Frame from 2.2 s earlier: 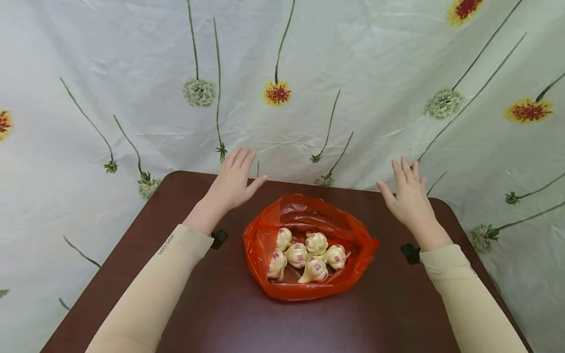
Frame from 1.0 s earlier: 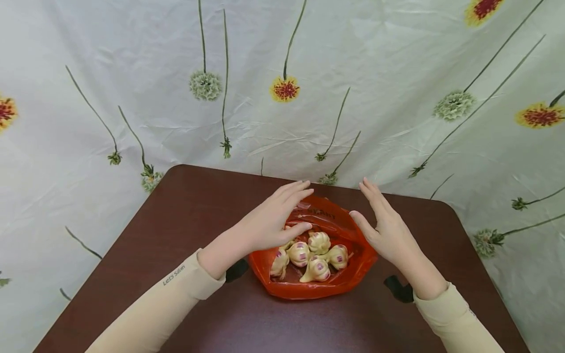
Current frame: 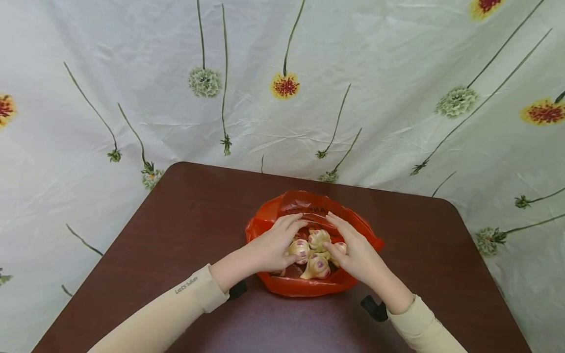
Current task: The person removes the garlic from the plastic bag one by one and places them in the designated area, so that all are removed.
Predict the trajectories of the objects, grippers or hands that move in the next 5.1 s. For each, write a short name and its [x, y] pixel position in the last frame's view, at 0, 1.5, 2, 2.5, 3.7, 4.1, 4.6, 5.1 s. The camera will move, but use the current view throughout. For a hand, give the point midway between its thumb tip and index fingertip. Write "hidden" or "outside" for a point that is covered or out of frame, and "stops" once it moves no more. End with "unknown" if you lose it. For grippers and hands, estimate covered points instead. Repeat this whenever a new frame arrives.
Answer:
left hand: [294, 240] [267, 240] [258, 239] stops
right hand: [314, 230] [321, 243] [327, 247] [325, 247] [323, 246] [322, 248] stops

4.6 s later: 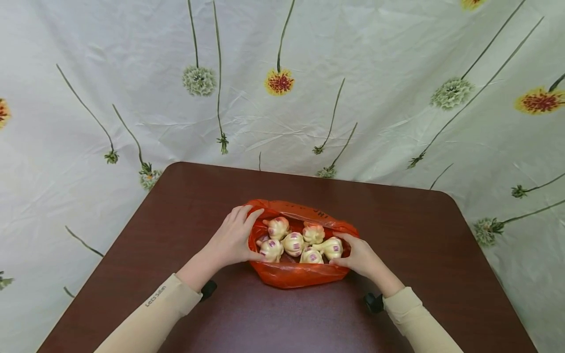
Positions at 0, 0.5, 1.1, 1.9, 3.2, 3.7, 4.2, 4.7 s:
purple-streaked garlic bulb: [332, 248] [334, 249] [332, 240] [385, 218] [393, 245] [387, 247] stops
right hand: [321, 246] [322, 247] [322, 238] [375, 217] [382, 245] [384, 237] [365, 211] [308, 235]

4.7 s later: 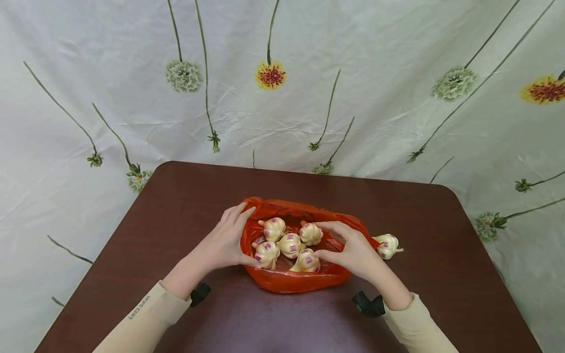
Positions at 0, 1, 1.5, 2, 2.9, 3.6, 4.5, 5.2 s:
purple-streaked garlic bulb: [307, 261] [307, 261] [306, 261] [306, 262] [330, 243] [392, 225] [401, 263] [392, 269]
right hand: [305, 238] [296, 256] [295, 259] [293, 260] [316, 239] [379, 220] [388, 258] [379, 264]

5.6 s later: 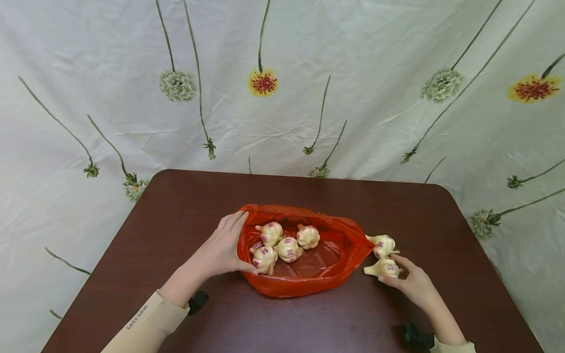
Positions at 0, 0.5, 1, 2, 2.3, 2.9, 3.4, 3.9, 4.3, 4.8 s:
purple-streaked garlic bulb: [308, 237] [308, 237] [308, 237] [308, 237] [308, 235] [308, 236] [312, 235] [313, 232] [324, 227] [367, 213]
right hand: [374, 264] [380, 257] [361, 229] [294, 230] [294, 231] [293, 234] [297, 234] [300, 230] [312, 223] [355, 210]

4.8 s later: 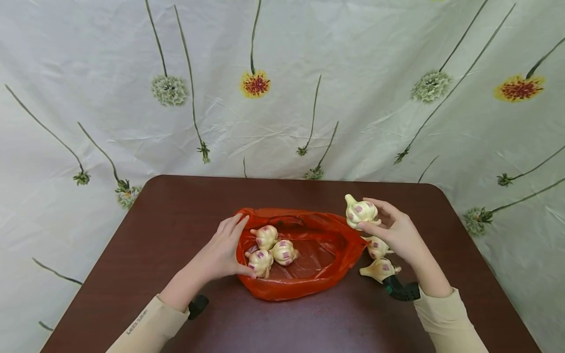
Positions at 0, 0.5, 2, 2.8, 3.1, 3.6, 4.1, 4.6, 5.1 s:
purple-streaked garlic bulb: [361, 214] [385, 217] [378, 228] stops
right hand: [349, 211] [375, 212] [374, 222] [349, 208] [313, 222] [276, 239] [273, 246] [272, 250] [270, 252]

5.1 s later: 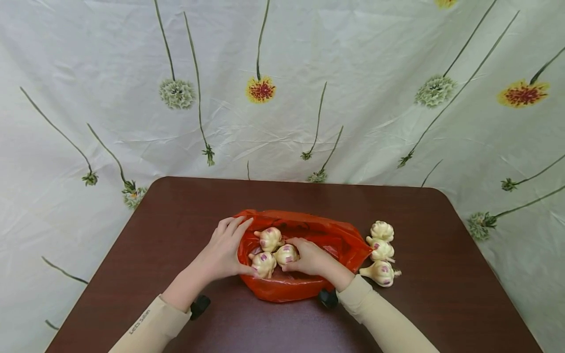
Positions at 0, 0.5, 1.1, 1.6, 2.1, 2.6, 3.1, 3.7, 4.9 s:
purple-streaked garlic bulb: [287, 256] [288, 257] [293, 252] [299, 246] [310, 236] [338, 226] [381, 222] [415, 241] [408, 271]
right hand: [273, 254] [275, 256] [281, 250] [288, 244] [299, 233] [329, 223] [371, 219] [407, 240] [400, 262]

